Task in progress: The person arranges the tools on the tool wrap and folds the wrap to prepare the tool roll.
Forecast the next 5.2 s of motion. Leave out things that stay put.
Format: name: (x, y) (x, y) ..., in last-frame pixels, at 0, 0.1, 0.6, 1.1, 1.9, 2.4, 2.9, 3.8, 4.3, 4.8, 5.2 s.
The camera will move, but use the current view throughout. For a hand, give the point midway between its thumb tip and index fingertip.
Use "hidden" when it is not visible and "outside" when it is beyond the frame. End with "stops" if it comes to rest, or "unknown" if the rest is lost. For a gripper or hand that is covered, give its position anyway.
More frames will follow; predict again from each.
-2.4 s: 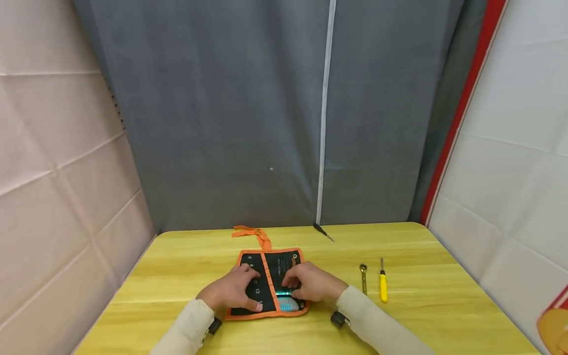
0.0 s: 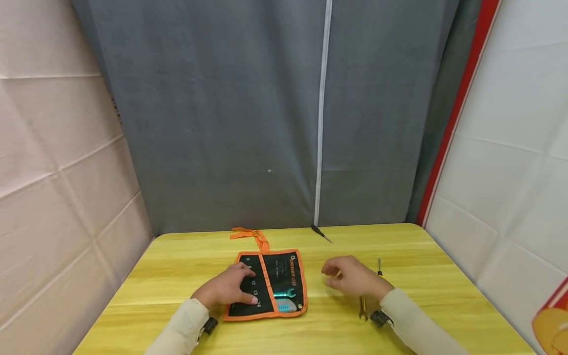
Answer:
gold combination wrench: (363, 304) (363, 304) (363, 304) (362, 293) (357, 295) (355, 295) (353, 295) (350, 292) (343, 280) (335, 276) (330, 276)
right hand: (324, 280) (329, 279) (351, 274) (358, 280) (350, 284) (345, 289) (346, 294) (346, 289) (340, 283) (332, 278) (325, 278)

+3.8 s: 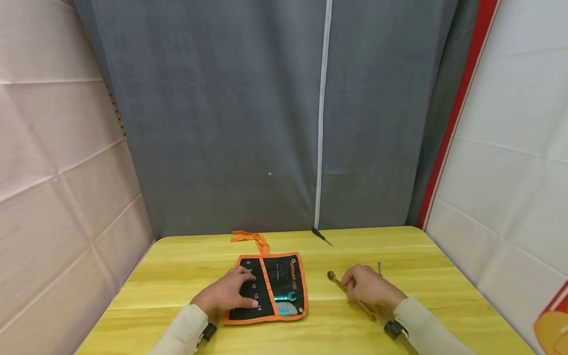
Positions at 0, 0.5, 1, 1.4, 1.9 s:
gold combination wrench: (351, 295) (344, 283) (336, 279) (331, 278) hidden
right hand: (347, 292) (341, 286) (333, 281) (326, 281) unknown

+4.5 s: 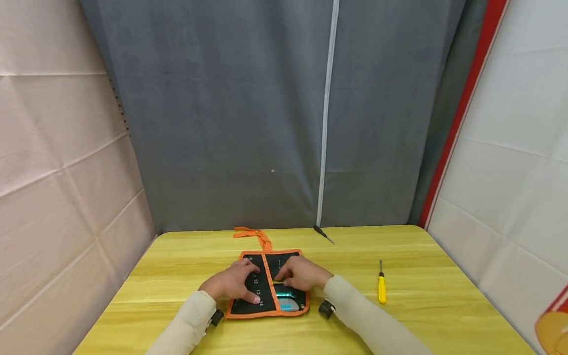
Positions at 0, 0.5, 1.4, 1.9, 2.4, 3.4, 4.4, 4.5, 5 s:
right hand: (278, 285) (288, 282) (304, 287) (298, 284) (290, 285) (283, 286) (292, 284) (293, 284) (305, 281)

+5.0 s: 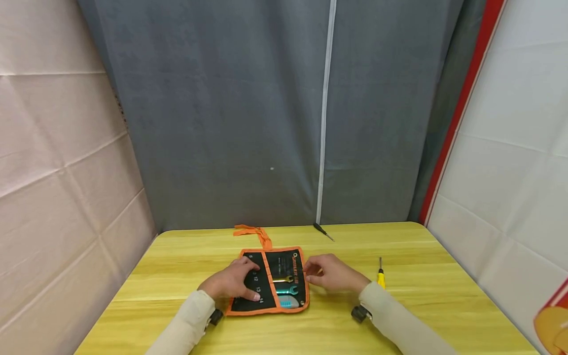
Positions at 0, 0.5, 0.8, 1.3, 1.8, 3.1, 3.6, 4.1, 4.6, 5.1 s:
yellow-handled screwdriver: (381, 278) (381, 278) (381, 278) (381, 278) (381, 278) (368, 276) (367, 276) (355, 264) (342, 259) (325, 258)
left hand: (259, 288) (258, 282) (257, 276) stops
right hand: (304, 279) (319, 274) (328, 273) (345, 272) (364, 274) (372, 284) (372, 287) (360, 276) (345, 268) (328, 267)

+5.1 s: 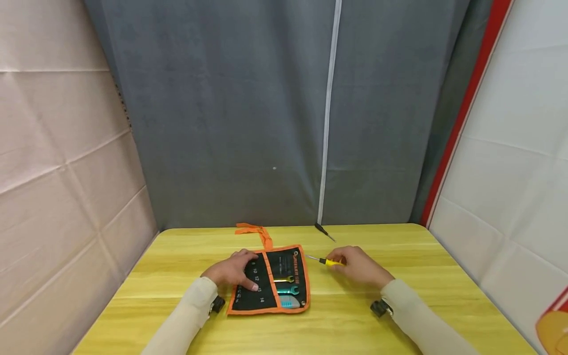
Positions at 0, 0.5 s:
yellow-handled screwdriver: (331, 262) (309, 263)
right hand: (329, 268) (310, 266)

